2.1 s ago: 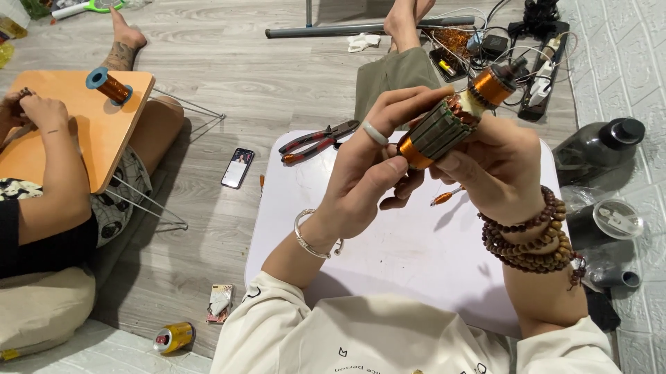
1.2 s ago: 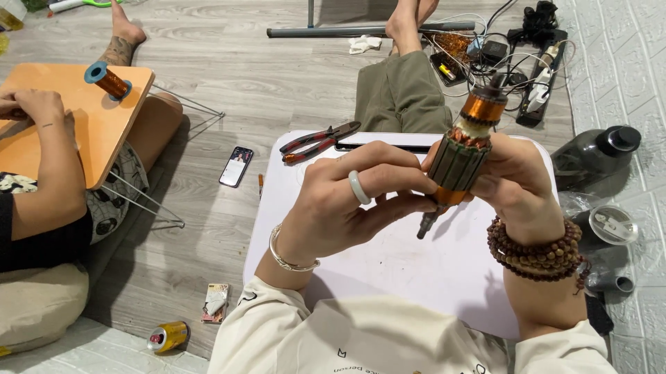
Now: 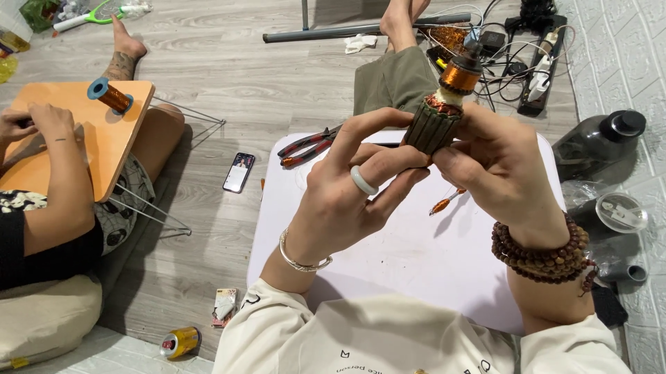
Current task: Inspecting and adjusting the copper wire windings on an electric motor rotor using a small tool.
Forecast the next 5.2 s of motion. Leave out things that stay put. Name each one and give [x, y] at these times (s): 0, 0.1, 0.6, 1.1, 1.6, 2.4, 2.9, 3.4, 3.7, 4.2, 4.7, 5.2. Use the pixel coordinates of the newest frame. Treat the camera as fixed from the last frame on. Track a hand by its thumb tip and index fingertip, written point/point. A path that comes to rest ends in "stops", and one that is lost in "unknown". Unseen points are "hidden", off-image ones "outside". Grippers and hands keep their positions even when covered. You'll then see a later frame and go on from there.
copper-wound motor rotor: [437, 117] [436, 119] [433, 115] [436, 115] [438, 110] [416, 78] [403, 88] [404, 95] [404, 98] [404, 97] [409, 90] [407, 99]
pen-like tool wrapped in copper wire: [450, 201] [449, 202] [448, 200] [447, 199] [455, 198] [443, 174] stops
left hand: [420, 171]/[421, 158] [417, 169]/[419, 156] [412, 158]/[404, 94] [408, 148]/[428, 102] [403, 132]/[427, 92] [413, 89]/[408, 78] [402, 101]/[394, 93] [402, 104]/[395, 101] [402, 107]/[395, 97] stops
right hand: [445, 161]/[430, 127] [442, 160]/[428, 129] [438, 153]/[426, 121] [432, 157]/[429, 115] [433, 150]/[426, 118] [315, 245]/[308, 234] [335, 244]/[307, 208] [318, 301]/[274, 239] [362, 243]/[329, 175] [346, 275]/[303, 205] [339, 291]/[293, 226] [343, 279]/[300, 211]

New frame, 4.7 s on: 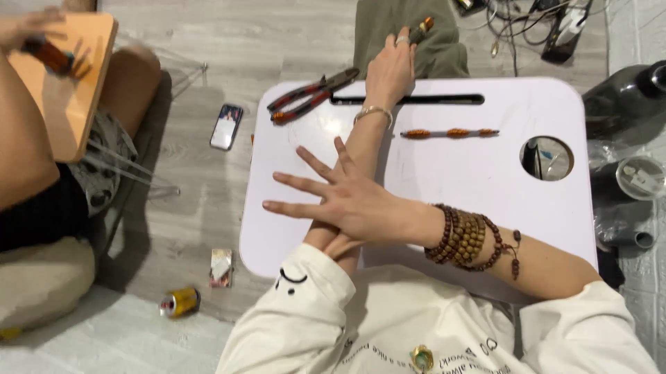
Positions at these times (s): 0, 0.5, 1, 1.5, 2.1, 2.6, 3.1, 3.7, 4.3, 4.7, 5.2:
copper-wound motor rotor: [416, 33] [413, 45] [412, 42] [413, 46] [409, 46] stops
left hand: [410, 54]/[403, 37] [409, 56]/[402, 39] [407, 58]/[399, 41] [407, 58]/[400, 45] [404, 57]/[397, 52] [404, 54]/[396, 42] stops
right hand: [328, 272]/[276, 204] [331, 260]/[284, 185] [364, 214]/[326, 145] [333, 269]/[283, 195] [357, 221]/[328, 146] [363, 197]/[377, 170] [395, 190]/[392, 184] [543, 65]/[552, 74] [336, 256]/[327, 239] [344, 225]/[341, 224] [348, 211]/[345, 212]

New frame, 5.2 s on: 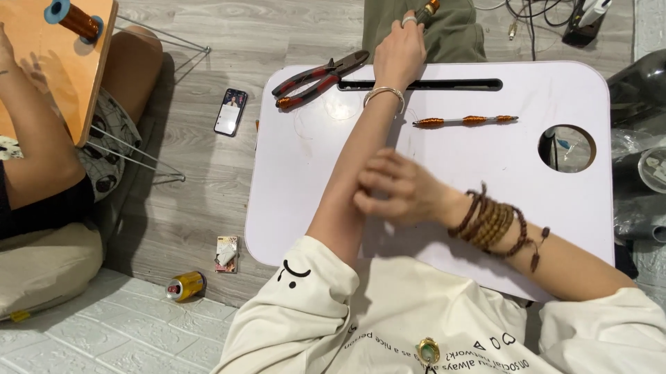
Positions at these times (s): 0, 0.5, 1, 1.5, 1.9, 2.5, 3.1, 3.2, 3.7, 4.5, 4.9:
copper-wound motor rotor: [423, 16] [421, 16] [419, 15] [426, 7] outside outside outside outside outside [544, 57] [542, 50]
pen-like tool wrapped in copper wire: [465, 121] [465, 121] [465, 121] [465, 121] [465, 121] [465, 121] [465, 121] [465, 121] [495, 167] [502, 161] [480, 153]
left hand: [419, 27]/[410, 14] [419, 22]/[410, 10] [417, 26]/[408, 14] [424, 21]/[415, 9] outside outside outside outside [490, 23]/outside [497, 102]/outside [506, 123]/[581, 24]
right hand: [357, 200]/[353, 201] [333, 239]/[332, 246] [331, 277]/[328, 269] [338, 291]/[334, 289] [372, 211]/[362, 188] [425, 131]/[416, 116] [538, 13]/outside [521, 40]/outside [542, 87]/[540, 69] [549, 91]/[566, 73] [538, 97]/[557, 81]

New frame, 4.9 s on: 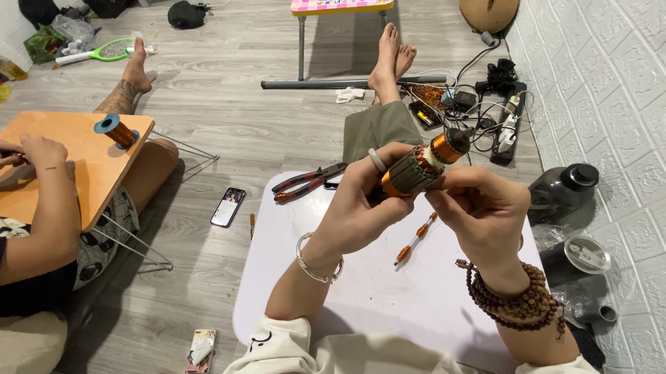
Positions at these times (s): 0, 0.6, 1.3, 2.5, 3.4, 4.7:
copper-wound motor rotor: [418, 169] [434, 159] [428, 163] [439, 161] [432, 170] [436, 167]
pen-like tool wrapped in copper wire: [416, 239] [435, 247] [424, 243] [430, 245] [427, 245] [425, 240]
left hand: [406, 203]/[428, 159] [414, 177]/[432, 137] [402, 181]/[426, 141] [413, 170]/[439, 140] [408, 184]/[440, 141] [411, 185]/[442, 142]
right hand: [424, 192]/[432, 185] [434, 187]/[443, 182] [425, 192]/[437, 187] [428, 189]/[443, 186] stops

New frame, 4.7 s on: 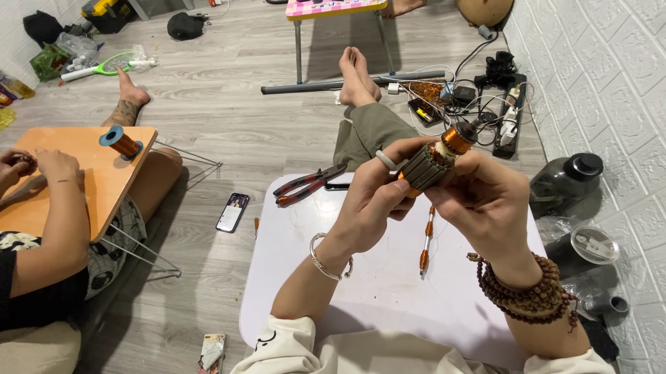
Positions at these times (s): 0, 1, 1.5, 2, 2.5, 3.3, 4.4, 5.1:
left hand: [405, 183]/[435, 139] [403, 186]/[434, 138] [405, 190]/[431, 140] [413, 197]/[434, 143] [415, 199]/[433, 149] [410, 186]/[427, 152] [409, 196]/[428, 143] [407, 202]/[435, 142]

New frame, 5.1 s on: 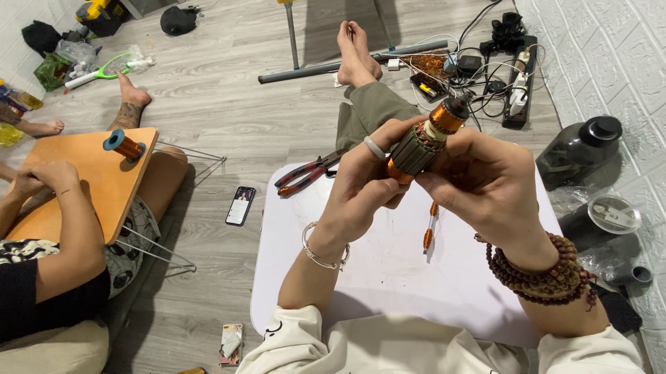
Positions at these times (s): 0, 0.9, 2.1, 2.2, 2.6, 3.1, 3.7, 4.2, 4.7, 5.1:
copper-wound motor rotor: [420, 148] [428, 143] [429, 137] [430, 138] [432, 139] [430, 141] [429, 142] [413, 143] stops
pen-like tool wrapped in copper wire: [431, 222] [434, 220] [420, 217] [419, 219] [422, 224] [420, 228] stops
left hand: [399, 183]/[425, 116] [404, 181]/[428, 112] [410, 165]/[423, 108] [411, 166]/[425, 109] [416, 167]/[425, 108] [414, 169]/[423, 109] [413, 170]/[419, 112] [404, 172]/[399, 113] stops
right hand: [423, 182]/[431, 174] [433, 187]/[437, 158] [420, 191]/[473, 97] [421, 196]/[476, 97] [420, 197]/[479, 98] [422, 197]/[478, 103] [425, 196]/[480, 103] [416, 197]/[420, 120] [419, 196]/[433, 130] [421, 195]/[433, 130]

